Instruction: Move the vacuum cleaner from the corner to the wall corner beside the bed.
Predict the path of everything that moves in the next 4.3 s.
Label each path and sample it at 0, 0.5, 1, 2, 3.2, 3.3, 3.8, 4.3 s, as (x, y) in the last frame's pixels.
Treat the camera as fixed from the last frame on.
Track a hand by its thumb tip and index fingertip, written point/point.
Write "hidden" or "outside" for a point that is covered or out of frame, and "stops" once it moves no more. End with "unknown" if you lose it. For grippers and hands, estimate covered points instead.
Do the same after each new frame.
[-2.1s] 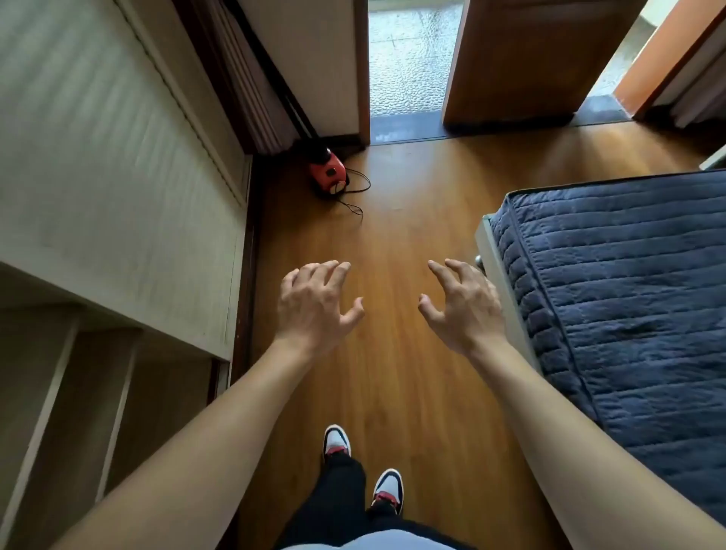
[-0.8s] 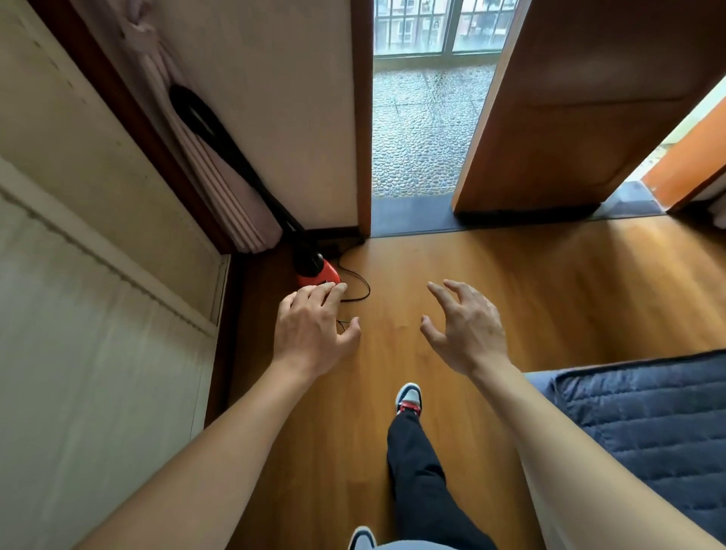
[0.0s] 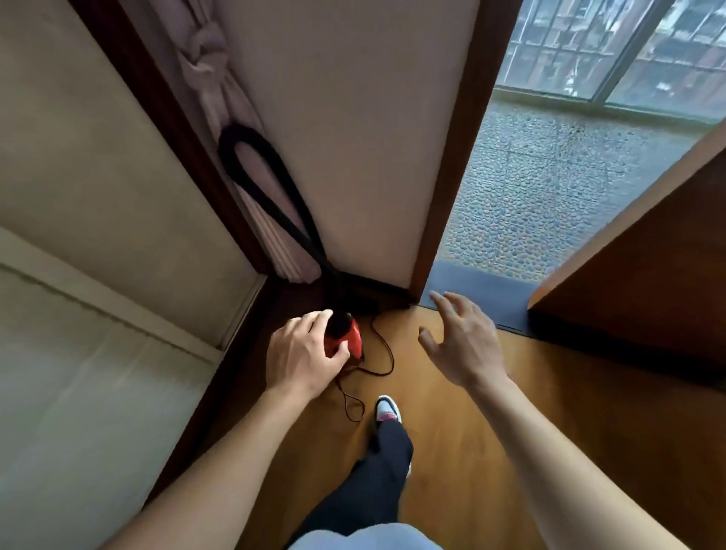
red vacuum cleaner body: (345, 336) (345, 336) (345, 336) (345, 335) (326, 338) (321, 340) (289, 342) (275, 427)
black vacuum wand with floor nozzle: (289, 229) (289, 229) (289, 229) (315, 254) (299, 240) (293, 234) (199, 144) (70, 173)
left hand: (345, 343)/(327, 317) (330, 273)/(305, 263) (333, 276)/(310, 284) (339, 309)/(327, 312) (315, 313)/(316, 317) (311, 310)/(311, 315) (256, 297)/(259, 304) (215, 397)/(222, 400)
right hand: (419, 328)/(433, 290) (377, 237)/(379, 208) (365, 228)/(360, 207) (321, 268)/(317, 251) (301, 255)/(302, 254) (294, 249)/(298, 248) (222, 192)/(229, 181) (126, 233)/(137, 220)

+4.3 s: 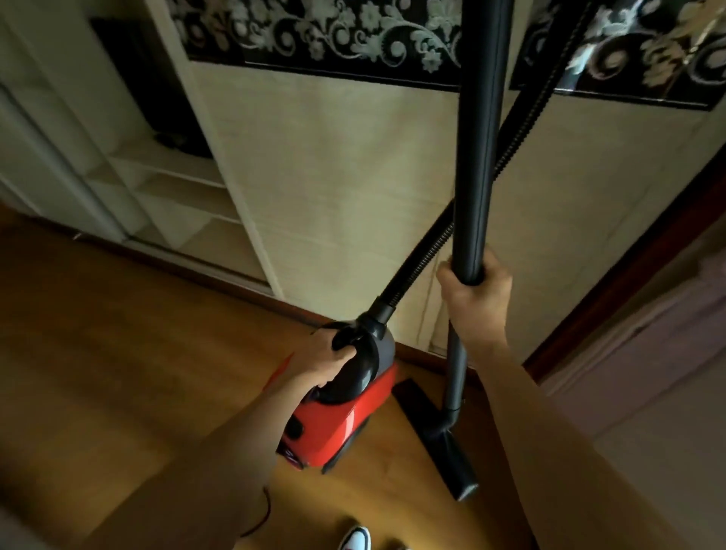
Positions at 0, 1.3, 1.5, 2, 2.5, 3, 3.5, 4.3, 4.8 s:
red vacuum cleaner body: (337, 401) outside outside outside outside outside outside outside outside
black vacuum wand with floor nozzle: (471, 227) outside outside outside outside outside outside outside outside
left hand: (349, 351)/(346, 356) outside outside outside outside outside outside outside outside
right hand: (442, 268)/(455, 271) outside outside outside outside outside outside outside outside

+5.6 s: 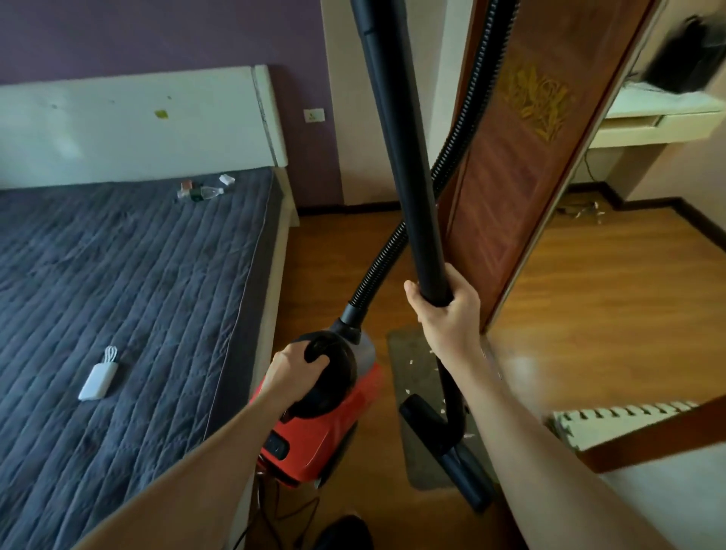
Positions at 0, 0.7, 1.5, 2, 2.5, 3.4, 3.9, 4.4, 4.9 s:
red vacuum cleaner body: (319, 408) (302, 266) (306, 182) (309, 152) (312, 141) (352, 195) (361, 211) (370, 211) (372, 211)
black vacuum wand with floor nozzle: (423, 238) (347, 116) (339, 71) (337, 48) (339, 59) (378, 140) (389, 162) (404, 166) (401, 164)
left hand: (322, 354)/(318, 346) (303, 237)/(298, 233) (306, 162)/(303, 164) (307, 134)/(304, 138) (315, 127)/(313, 131) (357, 186)/(356, 187) (367, 201)/(366, 203) (376, 199)/(374, 201) (381, 200)/(379, 198)
right hand: (408, 283)/(419, 290) (346, 156)/(350, 156) (337, 100)/(341, 103) (336, 73)/(340, 74) (338, 80)/(344, 86) (375, 152)/(378, 153) (387, 173)/(387, 171) (403, 176)/(403, 174) (399, 175)/(400, 173)

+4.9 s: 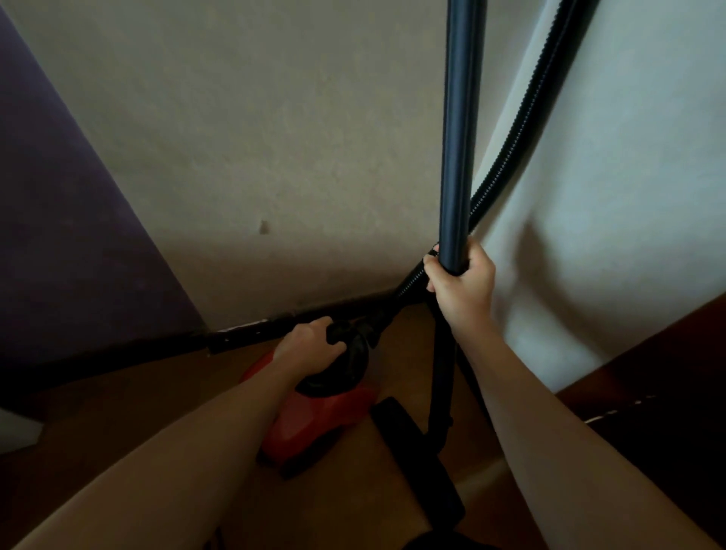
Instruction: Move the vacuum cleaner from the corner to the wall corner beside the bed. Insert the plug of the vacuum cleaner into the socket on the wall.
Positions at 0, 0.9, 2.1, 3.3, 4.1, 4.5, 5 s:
black vacuum wand with floor nozzle: (455, 215) (440, 175) stops
left hand: (342, 340)/(331, 323) (246, 346)/(235, 313) outside outside outside outside outside
right hand: (428, 258)/(438, 252) (343, 240)/(376, 180) outside outside outside outside outside

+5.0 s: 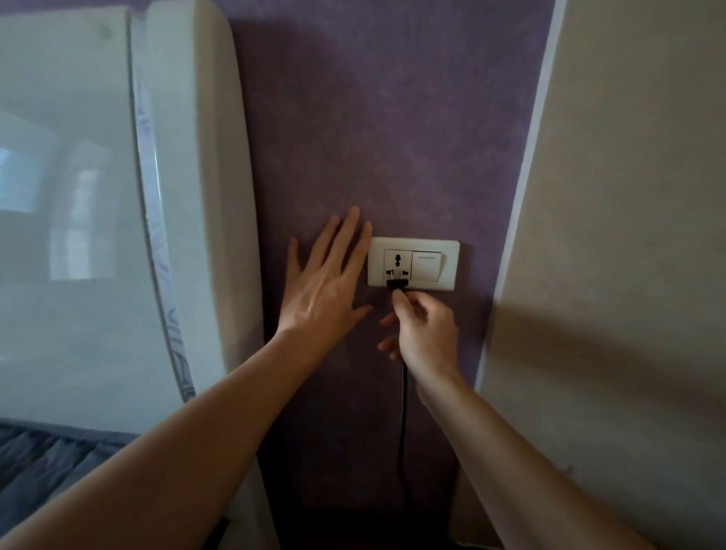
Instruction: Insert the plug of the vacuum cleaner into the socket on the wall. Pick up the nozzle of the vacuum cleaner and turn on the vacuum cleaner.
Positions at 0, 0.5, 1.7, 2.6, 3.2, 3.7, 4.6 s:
left hand: (366, 313)/(358, 226) (382, 305)/(359, 226) (386, 296)/(360, 233) (366, 320)/(363, 229) (495, 247)/(456, 192) unknown
right hand: (397, 293)/(388, 309) (394, 285)/(382, 305) (394, 281)/(384, 295) (393, 281)/(381, 286) (575, 273)/(570, 276) unknown

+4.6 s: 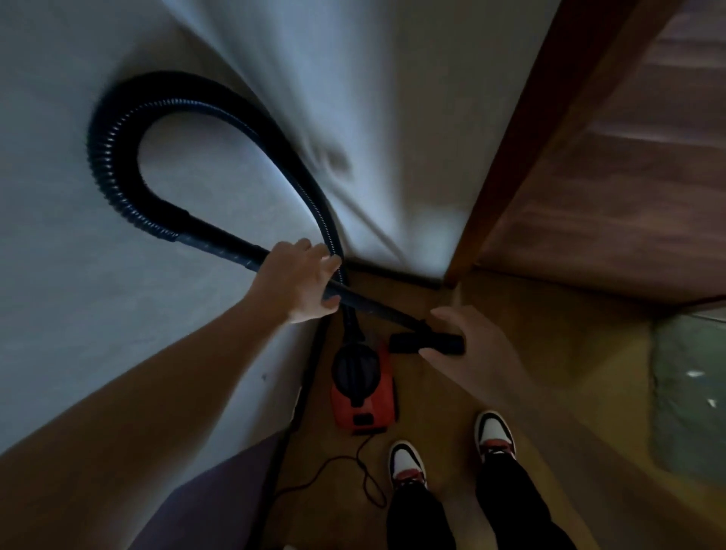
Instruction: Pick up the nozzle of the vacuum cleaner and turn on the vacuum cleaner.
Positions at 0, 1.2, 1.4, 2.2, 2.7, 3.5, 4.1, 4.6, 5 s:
black vacuum wand with floor nozzle: (346, 296) (292, 271) (288, 268) (368, 380) outside outside (686, 518) (646, 527) (648, 522)
left hand: (340, 298)/(332, 269) (216, 263)/(216, 220) (186, 246)/(190, 211) (219, 426)/(180, 416) outside outside outside outside outside
right hand: (423, 354)/(430, 317) (271, 325)/(287, 283) (250, 315)/(270, 271) (368, 438)/(400, 381) outside outside outside outside outside

